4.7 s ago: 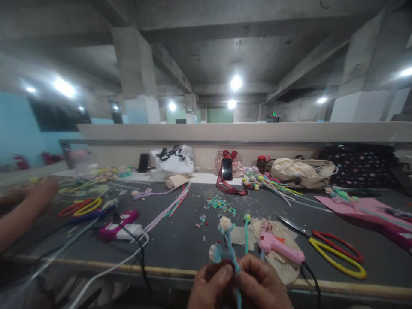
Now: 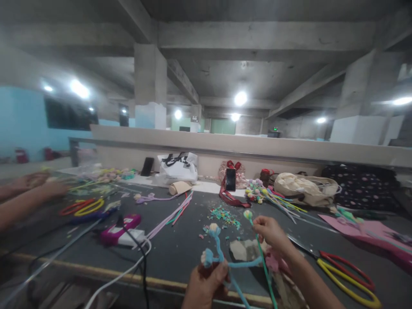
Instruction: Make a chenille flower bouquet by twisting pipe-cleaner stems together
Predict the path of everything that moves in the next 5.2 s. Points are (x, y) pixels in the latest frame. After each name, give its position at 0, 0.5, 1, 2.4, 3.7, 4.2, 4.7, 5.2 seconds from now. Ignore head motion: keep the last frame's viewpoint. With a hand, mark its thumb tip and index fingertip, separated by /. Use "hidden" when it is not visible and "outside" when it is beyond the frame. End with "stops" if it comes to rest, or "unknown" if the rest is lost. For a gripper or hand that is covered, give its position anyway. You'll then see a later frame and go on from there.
blue pipe-cleaner flower sprig: (218, 254) (231, 240) (245, 250) (239, 247) (241, 254) (238, 251) (235, 249) (245, 256)
green-stemmed pipe-cleaner flower: (250, 218) (300, 258) (269, 260) (263, 254) (264, 255) (257, 252) (251, 248) (263, 257)
left hand: (227, 263)/(228, 271) (242, 251)/(239, 262) (259, 263)/(255, 272) (253, 263)/(248, 268) (256, 270)/(251, 278) (253, 270)/(253, 274) (245, 264)/(242, 273) (255, 274)/(255, 283)
right hand: (254, 228)/(254, 231) (302, 284)/(308, 296) (268, 277)/(267, 285) (256, 268)/(253, 272) (261, 271)/(263, 285) (260, 276)/(257, 282) (272, 274)/(270, 253) (263, 268)/(255, 266)

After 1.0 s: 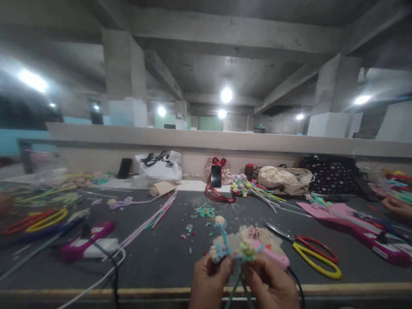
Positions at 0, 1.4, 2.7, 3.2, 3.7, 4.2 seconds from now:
blue pipe-cleaner flower sprig: (223, 245) (218, 243) (220, 250) (216, 248) (214, 246) (223, 251)
green-stemmed pipe-cleaner flower: (246, 252) (241, 247) (242, 248) (235, 246) (229, 243) (240, 250)
left hand: (235, 257)/(233, 266) (230, 258)/(227, 263) (233, 264)/(230, 272) (229, 265)/(230, 268) (223, 259)/(221, 269) (232, 268)/(233, 277)
right hand: (244, 269)/(244, 277) (234, 262)/(232, 266) (238, 264)/(240, 278) (237, 269)/(234, 276) (248, 266)/(246, 246) (240, 260)/(232, 260)

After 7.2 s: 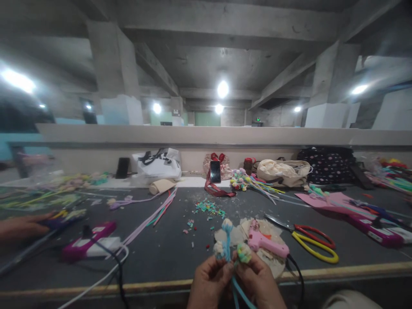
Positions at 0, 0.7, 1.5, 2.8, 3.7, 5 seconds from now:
green-stemmed pipe-cleaner flower: (243, 255) (237, 247) (233, 245) (239, 252) (245, 259) (236, 240)
left hand: (235, 265)/(234, 268) (229, 259)/(224, 266) (228, 260)/(221, 260) (232, 265)/(232, 264) (233, 266)/(236, 266) unknown
right hand: (238, 266)/(234, 259) (238, 273)/(236, 281) (232, 279)/(227, 282) (232, 278)/(231, 271) (228, 282)/(224, 282) (236, 264)/(240, 273)

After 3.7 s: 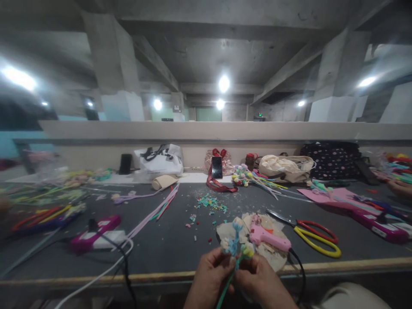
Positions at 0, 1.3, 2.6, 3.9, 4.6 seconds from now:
blue pipe-cleaner flower sprig: (234, 242) (227, 237) (222, 239) (220, 247) (228, 245)
green-stemmed pipe-cleaner flower: (247, 252) (238, 235) (234, 241) (231, 243) (240, 247)
right hand: (230, 275)/(226, 274) (238, 257)/(242, 266) (237, 264)/(242, 274) (240, 271)/(236, 278) (240, 264)/(240, 268)

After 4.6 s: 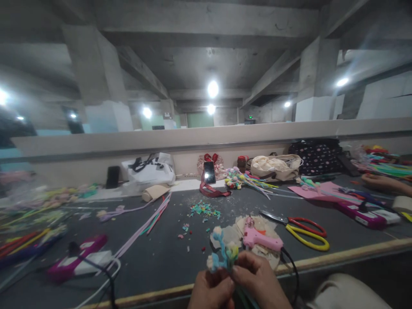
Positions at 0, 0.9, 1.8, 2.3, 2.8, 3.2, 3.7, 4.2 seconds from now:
blue pipe-cleaner flower sprig: (220, 252) (215, 245) (226, 233) (227, 232) (228, 232) (227, 233) (221, 240) (219, 246)
green-stemmed pipe-cleaner flower: (232, 252) (229, 246) (238, 234) (239, 234) (240, 234) (240, 235) (233, 239) (231, 243)
right hand: (233, 271)/(233, 275) (232, 264)/(231, 272) (233, 268)/(227, 260) unknown

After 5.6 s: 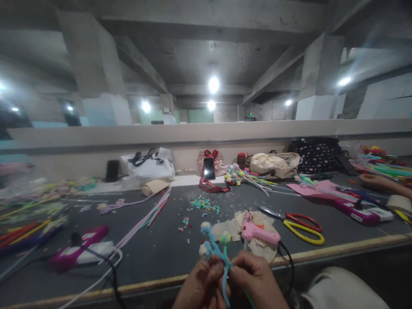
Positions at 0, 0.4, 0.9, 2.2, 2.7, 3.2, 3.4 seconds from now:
blue pipe-cleaner flower sprig: (212, 246) (213, 246) (209, 250) (208, 238) (209, 239) (210, 236) (222, 238)
green-stemmed pipe-cleaner flower: (225, 240) (226, 239) (220, 236) (217, 233) (217, 233) (218, 233) (233, 240)
left hand: (225, 261)/(227, 271) (229, 263)/(230, 274) (229, 263)/(230, 277) (222, 262)/(222, 265) (219, 258)/(217, 261) (220, 259)/(219, 267) (229, 265)/(232, 275)
right hand: (229, 269)/(232, 282) (231, 269)/(233, 281) (231, 265)/(233, 273) (233, 277)/(226, 274) unknown

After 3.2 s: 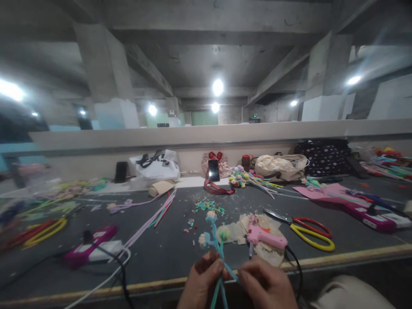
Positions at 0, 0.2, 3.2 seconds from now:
blue pipe-cleaner flower sprig: (214, 239) (227, 241) (249, 283)
green-stemmed pipe-cleaner flower: (223, 235) (238, 243) outside
left hand: (225, 262)/(224, 270) (234, 268)/(237, 279) unknown

